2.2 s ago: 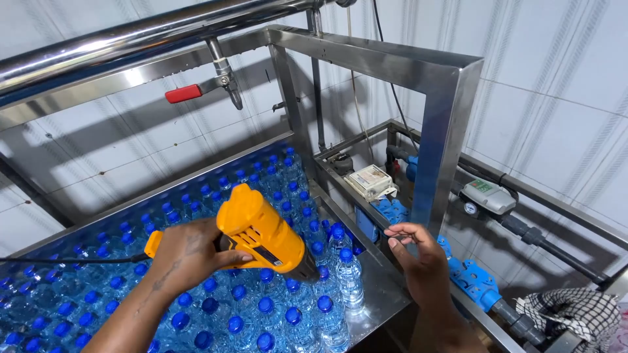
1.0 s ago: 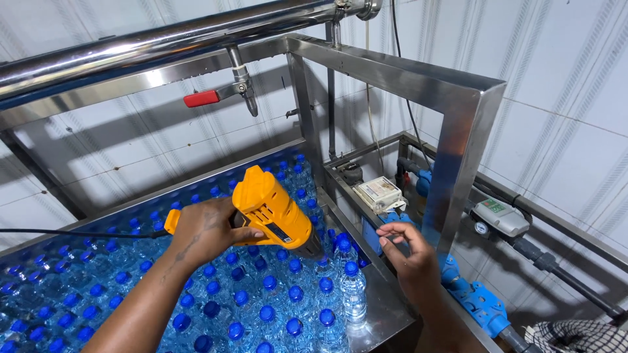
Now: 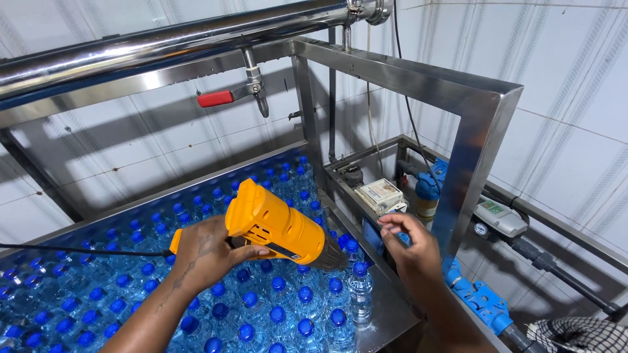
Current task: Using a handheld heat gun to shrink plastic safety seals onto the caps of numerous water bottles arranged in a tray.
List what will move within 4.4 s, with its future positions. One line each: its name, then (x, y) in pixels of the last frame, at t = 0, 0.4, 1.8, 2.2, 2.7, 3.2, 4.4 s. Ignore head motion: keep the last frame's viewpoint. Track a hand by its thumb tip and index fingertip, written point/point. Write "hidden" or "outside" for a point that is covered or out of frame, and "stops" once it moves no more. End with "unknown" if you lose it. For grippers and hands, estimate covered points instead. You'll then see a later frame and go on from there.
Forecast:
yellow and black corded heat gun: (267, 228) (265, 218) (267, 198) (276, 196) (277, 201) (276, 183) (272, 165)
left hand: (265, 252)/(253, 218) (264, 238)/(243, 222) (274, 223)/(252, 217) (276, 219)/(255, 212) (276, 219)/(259, 211) (278, 205)/(261, 197) (275, 183)/(259, 176)
right hand: (384, 232)/(380, 222) (394, 222)/(384, 219) (266, 233)/(276, 175) (268, 227)/(280, 185) (298, 208)/(301, 175) (276, 203)/(282, 160) (278, 177)/(274, 147)

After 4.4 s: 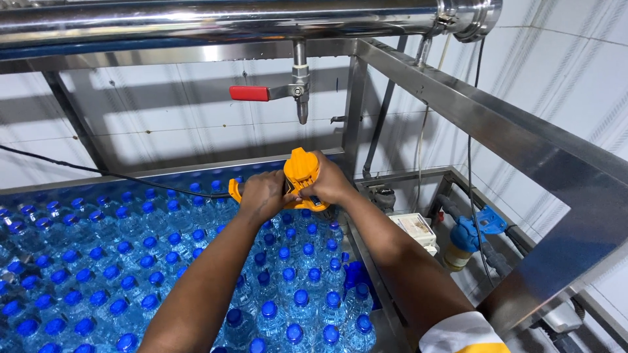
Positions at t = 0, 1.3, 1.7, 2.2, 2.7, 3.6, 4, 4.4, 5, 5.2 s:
yellow and black corded heat gun: (297, 178) (297, 179) (297, 170) (298, 183) (297, 186) (291, 204) (290, 206) (286, 219) (276, 238) (278, 237)
left hand: (296, 199)/(281, 186) (250, 278)/(245, 255) (262, 297)/(253, 270) (279, 298)/(279, 275) (269, 296)/(272, 276) (274, 285)/(283, 283) (277, 269)/(283, 279) (273, 280)/(281, 285) (267, 281)/(274, 286) (256, 272)/(262, 280)
right hand: (300, 196)/(305, 160) (301, 187)/(312, 153) (299, 179)/(311, 145) (302, 189)/(311, 161) (296, 195)/(312, 165) (287, 221)/(310, 185) (285, 224)/(308, 188) (286, 238)/(305, 199) (273, 261)/(294, 218) (271, 259)/(296, 219)

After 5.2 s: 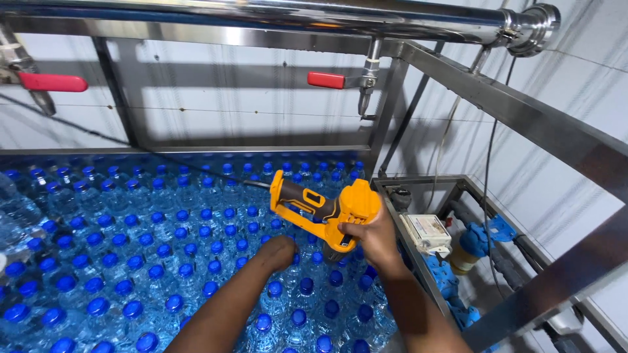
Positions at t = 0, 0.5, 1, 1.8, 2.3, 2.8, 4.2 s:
yellow and black corded heat gun: (339, 211) (342, 188) (343, 174) (329, 155) (314, 156) (325, 171) (314, 197)
left hand: (293, 247)/(297, 255) (290, 258)/(295, 262) (290, 260)/(291, 263) (279, 287)/(298, 258) (282, 287)/(303, 256) (277, 288)/(298, 260) (290, 271)/(294, 264)
right hand: (334, 229)/(354, 196) (336, 204)/(359, 176) (342, 187)/(362, 162) (329, 161)/(343, 142) (314, 163)/(329, 142) (328, 175)/(337, 153) (317, 207)/(327, 177)

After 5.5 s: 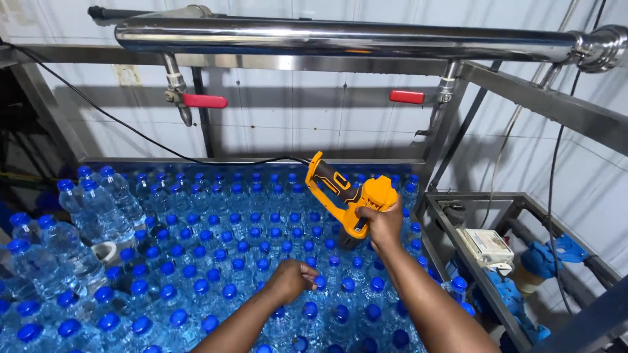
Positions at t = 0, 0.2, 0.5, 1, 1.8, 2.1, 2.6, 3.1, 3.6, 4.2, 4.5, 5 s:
yellow and black corded heat gun: (358, 199) (350, 195) (354, 188) (350, 182) (344, 176) (332, 173) (331, 176) (333, 180) (333, 192) (326, 197) (341, 211) (331, 207)
left hand: (316, 286)/(317, 276) (314, 281)/(316, 277) (301, 260)/(292, 261) (296, 275)/(314, 264) (291, 279)/(314, 258) (294, 280)/(308, 266) (293, 281)/(309, 266) (295, 283)/(310, 265) (294, 282)/(303, 279) (297, 270)/(297, 246) (291, 263)/(298, 243) (260, 219)/(253, 199)
right hand: (356, 208)/(380, 192) (347, 200)/(366, 185) (351, 194)/(374, 180) (349, 190)/(368, 174) (344, 181)/(362, 163) (332, 178)/(349, 161) (332, 183)/(350, 163) (334, 187)/(349, 168) (336, 202)/(349, 179) (330, 206)/(341, 180) (347, 222)/(355, 193) (335, 221)/(346, 191)

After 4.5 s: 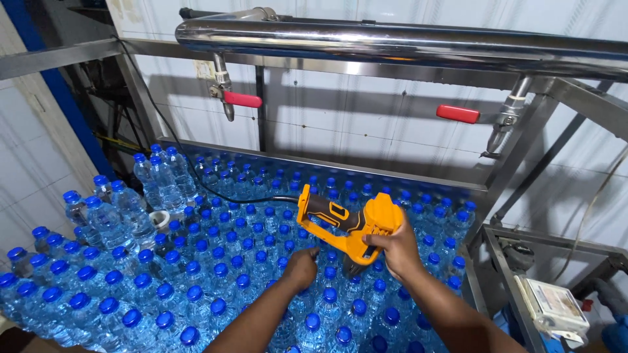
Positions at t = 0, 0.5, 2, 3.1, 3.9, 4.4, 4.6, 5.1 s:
yellow and black corded heat gun: (360, 224) (351, 218) (317, 201) (303, 181) (300, 193) (289, 198) (285, 201) (292, 206)
left hand: (307, 265)/(319, 246) (279, 215)/(277, 195) (191, 175)/(205, 174) (209, 180)/(221, 177) (199, 188)/(212, 185) (184, 193)/(198, 191) (164, 190)/(181, 184) (156, 197)/(177, 192)
right hand: (363, 237)/(379, 208) (351, 233)/(371, 204) (312, 214)/(337, 190) (300, 194)/(321, 167) (300, 204)/(315, 177) (291, 209)/(306, 183) (286, 214)/(301, 187) (292, 218)/(308, 191)

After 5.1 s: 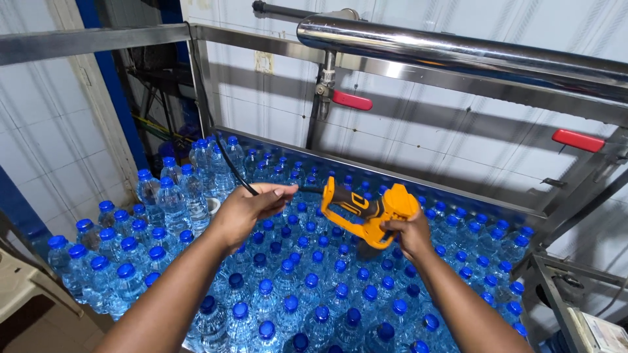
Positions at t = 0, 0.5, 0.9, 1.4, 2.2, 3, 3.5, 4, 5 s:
yellow and black corded heat gun: (377, 213) (377, 215) (354, 211) (335, 201) (348, 191) (335, 184) (323, 175) (333, 189) (314, 216)
left hand: (281, 191)/(294, 187) (273, 185)/(281, 174) (244, 195)/(254, 183) (232, 178)/(248, 177) (269, 185)/(261, 198) (282, 192)/(285, 196) (279, 190)/(283, 191) (263, 197)/(256, 138) (161, 179)/(171, 183)
right hand: (379, 225)/(394, 199) (378, 229)/(390, 202) (358, 226)/(372, 199) (337, 213)/(354, 191) (345, 204)/(370, 181) (336, 196)/(353, 170) (322, 190)/(342, 162) (331, 205)/(363, 175) (310, 220)/(340, 211)

